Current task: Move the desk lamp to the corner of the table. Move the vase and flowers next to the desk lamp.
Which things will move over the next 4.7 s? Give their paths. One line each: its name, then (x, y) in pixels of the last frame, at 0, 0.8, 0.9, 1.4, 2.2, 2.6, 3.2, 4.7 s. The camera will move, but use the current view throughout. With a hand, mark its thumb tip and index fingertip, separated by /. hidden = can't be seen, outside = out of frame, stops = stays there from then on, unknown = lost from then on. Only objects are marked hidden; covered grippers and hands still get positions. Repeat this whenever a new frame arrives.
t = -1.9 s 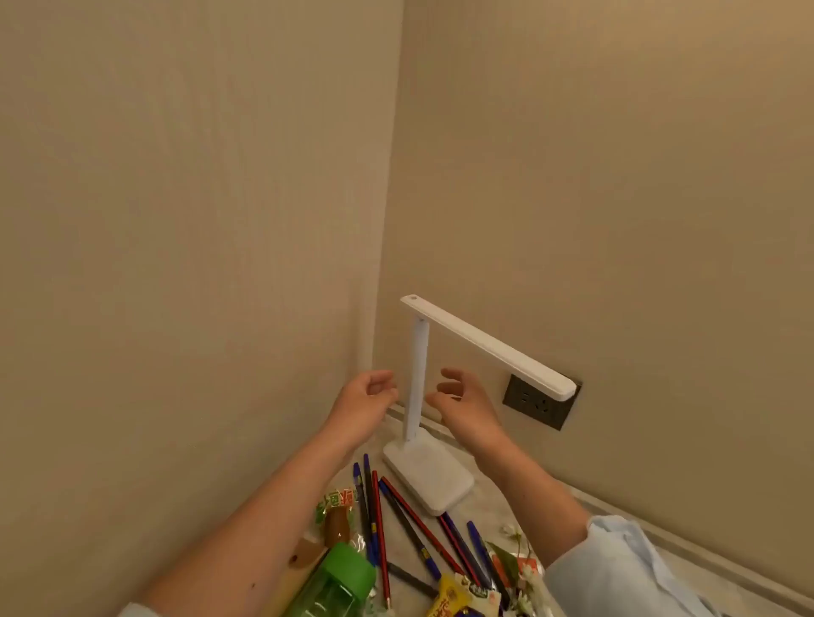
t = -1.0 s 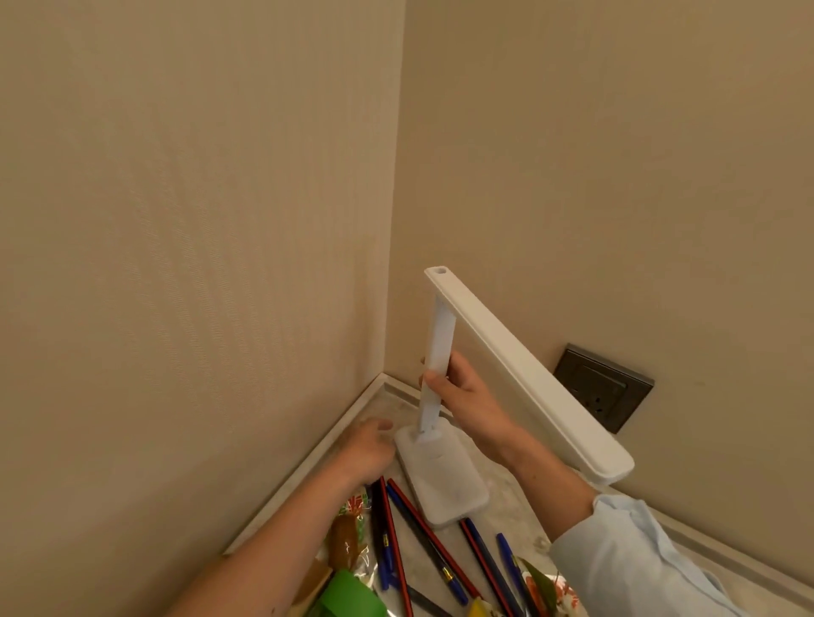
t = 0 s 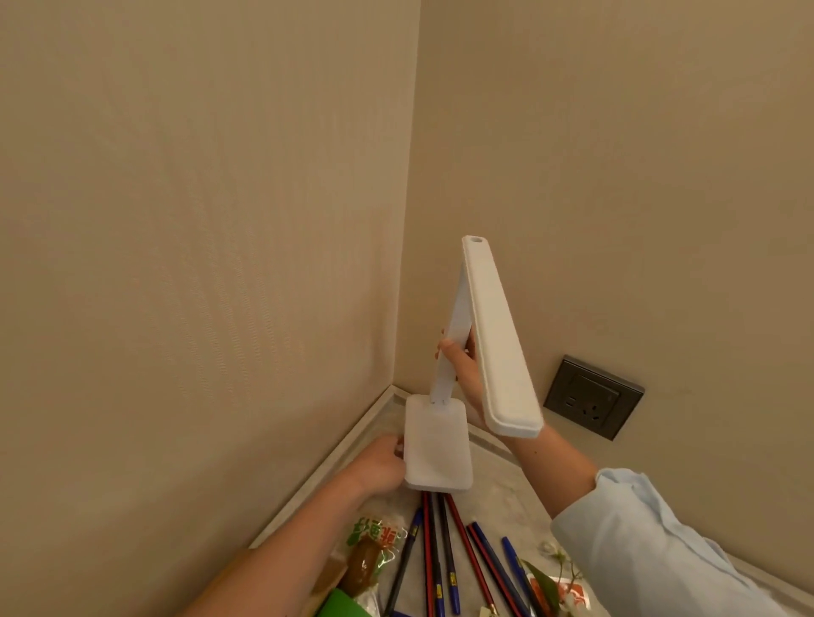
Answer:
white desk lamp: (454, 337) (423, 347) (423, 346) (420, 341) (417, 349) stops
round teal glass vase: hidden hidden hidden hidden outside outside outside (464, 429)
left hand: (422, 461)/(424, 456) (399, 466)/(393, 424) (406, 473)/(395, 423) (395, 473)/(396, 420) (477, 491)/(490, 473) (644, 582)/(657, 563) outside (433, 444)/(446, 409)
right hand: (449, 349)/(445, 349) (412, 353)/(411, 340) (412, 350)/(410, 339) (411, 349)/(407, 342) (519, 493)/(520, 464) (726, 610)/(729, 573) outside (462, 413)/(470, 401)

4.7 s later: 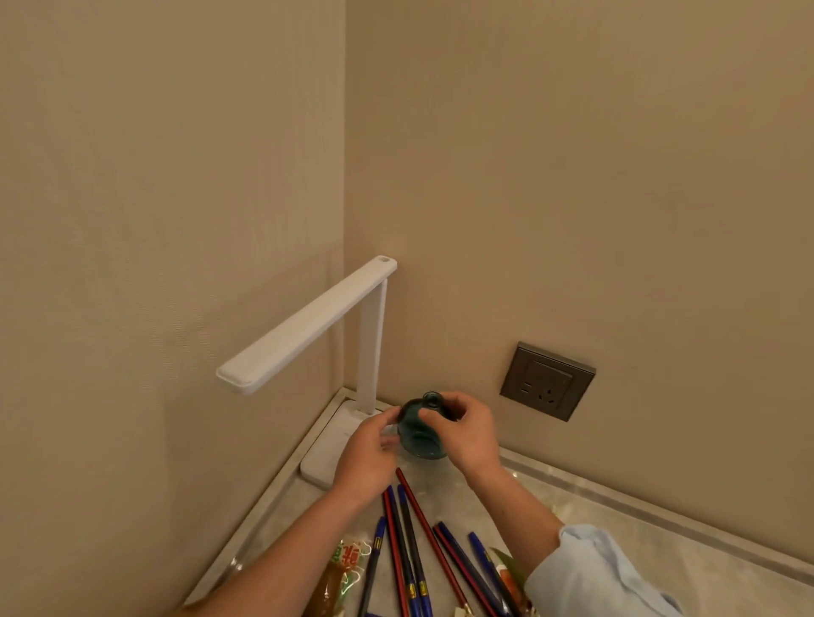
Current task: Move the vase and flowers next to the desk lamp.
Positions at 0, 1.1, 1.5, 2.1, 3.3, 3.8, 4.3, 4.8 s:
short white flower sprig: outside outside (543, 596) (575, 466) (440, 281) (432, 325) (453, 361) (475, 382)
left hand: (393, 446)/(404, 407) (515, 535)/(511, 528) outside (528, 508)/(519, 511) (440, 333)/(440, 323) (427, 376)/(431, 365) (409, 394)/(399, 370) (447, 475)/(440, 446)
right hand: (421, 410)/(427, 397) (553, 516)/(549, 502) (553, 596)/(557, 579) (544, 489)/(528, 494) (435, 309)/(435, 309) (421, 354)/(420, 358) (434, 390)/(443, 351) (513, 504)/(517, 464)

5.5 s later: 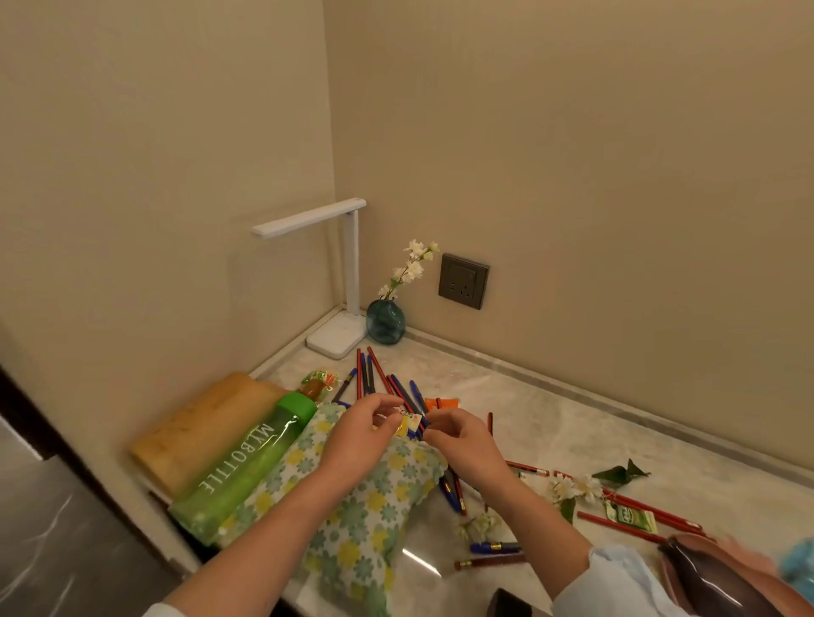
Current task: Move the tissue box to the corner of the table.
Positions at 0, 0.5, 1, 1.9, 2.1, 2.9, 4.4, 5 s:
cream "I'M HERE" tissue box: hidden hidden outside outside outside outside (457, 343) (448, 351)
left hand: (401, 411)/(404, 399) (350, 397)/(354, 384) (473, 438)/(481, 429) outside outside outside (448, 355)/(445, 324) (445, 364)/(439, 319)
right hand: (424, 431)/(422, 417) (381, 415)/(381, 401) (510, 472)/(513, 454) outside outside outside (469, 329)/(464, 319) (458, 337)/(459, 323)

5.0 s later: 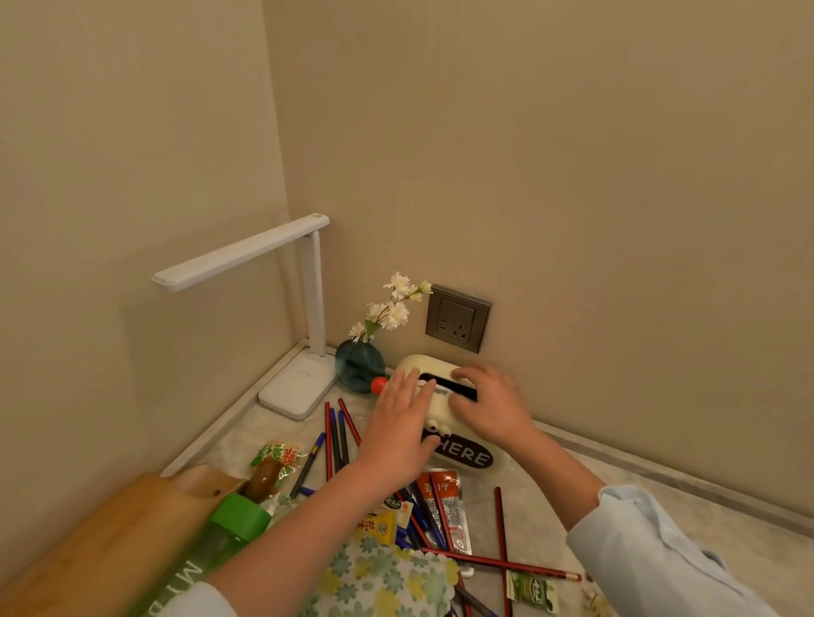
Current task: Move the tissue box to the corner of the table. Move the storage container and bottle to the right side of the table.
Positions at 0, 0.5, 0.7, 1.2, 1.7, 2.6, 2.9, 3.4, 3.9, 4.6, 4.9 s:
tall bamboo container: (102, 547) (102, 547) (102, 547) (102, 547) (102, 547) (102, 547) (102, 547) (129, 587) (107, 589) (385, 563) outside
left hand: (439, 431)/(429, 372) (432, 450)/(434, 387) (430, 446)/(435, 387) (416, 450)/(405, 398) (386, 538)/(385, 488) (354, 596)/(371, 548) (314, 568)/(340, 521) (178, 523)/(202, 485) (173, 509)/(194, 483) (467, 558)/(484, 494) outside/(771, 457)
right hand: (454, 393)/(452, 371) (468, 440)/(467, 384) (467, 439)/(464, 384) (459, 448)/(473, 394) (442, 547)/(437, 504) (399, 594)/(434, 575) (362, 578)/(401, 522) (203, 566)/(239, 513) (179, 571)/(226, 497) outside/(423, 490) outside

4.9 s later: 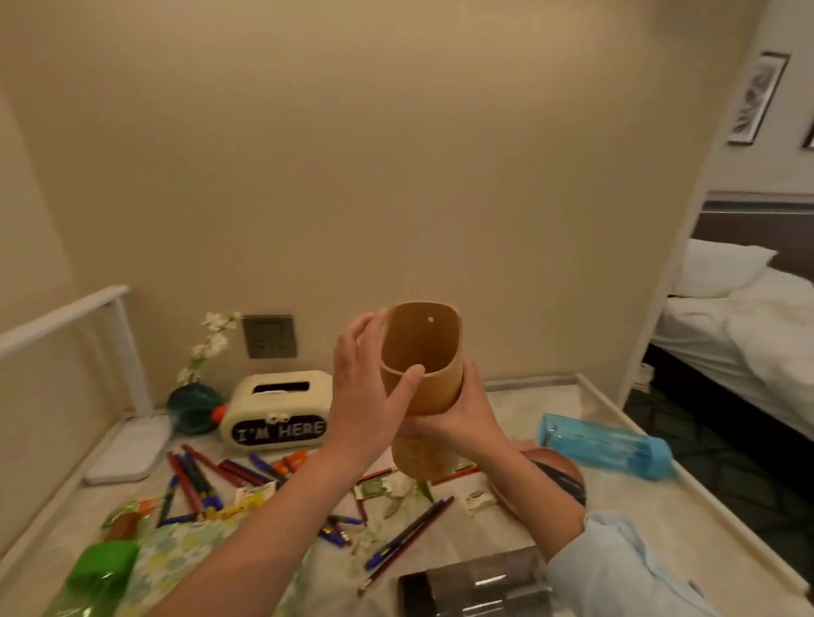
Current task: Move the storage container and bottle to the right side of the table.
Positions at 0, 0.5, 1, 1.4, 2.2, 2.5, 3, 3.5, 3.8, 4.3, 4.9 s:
tall bamboo container: (424, 388) (529, 344) (501, 361) (497, 359) stops
dark purple glass bottle: (562, 483) (562, 483) (562, 483) (562, 483) (536, 480) (545, 446) (593, 358) (579, 363) stops
left hand: (421, 364)/(386, 310) (535, 330)/(504, 318) (506, 350)/(485, 342) (505, 349)/(478, 341) (498, 449)/(500, 442) (511, 411)/(504, 396) (591, 349)/(571, 342) (578, 363)/(565, 349) (580, 364)/(573, 348) (576, 362)/(570, 347) (574, 360)/(554, 348)
right hand: (395, 420)/(440, 356) (514, 373)/(532, 322) (494, 385)/(504, 345) (493, 384)/(505, 344) (526, 501)/(507, 461) (534, 456)/(521, 424) (582, 367)/(585, 342) (571, 372)/(579, 349) (571, 372)/(582, 350) (571, 368)/(579, 349) (574, 381)/(595, 350)

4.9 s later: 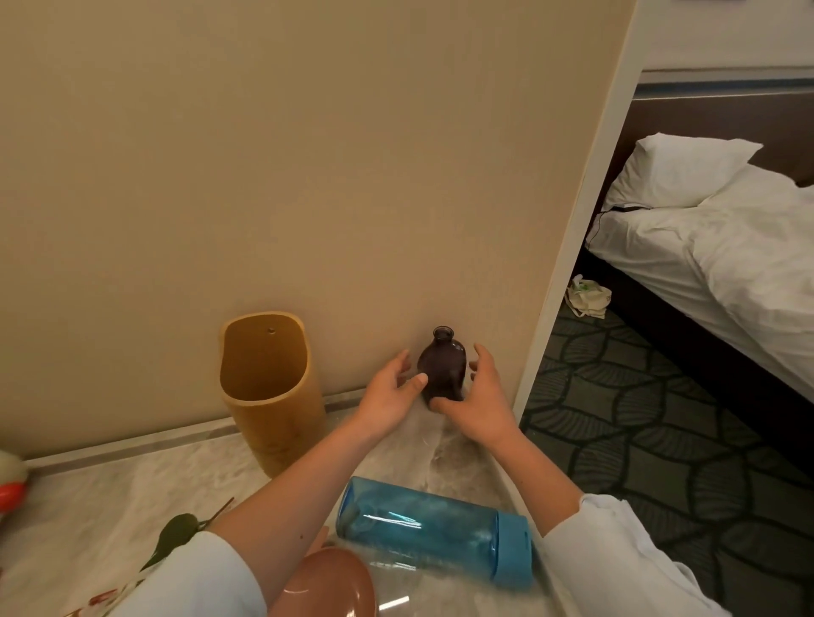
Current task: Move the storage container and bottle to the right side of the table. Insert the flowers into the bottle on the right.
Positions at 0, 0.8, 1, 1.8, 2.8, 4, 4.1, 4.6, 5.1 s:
long white flower sprig: (159, 560) (159, 560) (159, 560) (148, 553) (387, 330) (451, 208) (449, 211) (452, 240) (455, 241)
left hand: (424, 373)/(406, 347) (133, 539)/(150, 523) outside/(61, 602) outside/(11, 590) (302, 526)/(292, 454) (455, 289)/(460, 288) (454, 293)/(461, 292) (444, 316)/(452, 318) (436, 322)/(448, 321)
right hand: (428, 402)/(473, 343) (189, 537)/(167, 530) (94, 612)/outside outside (292, 396)/(297, 401) (460, 220)/(461, 210) (459, 226)/(458, 217) (453, 258)/(456, 254) (455, 266)/(456, 257)

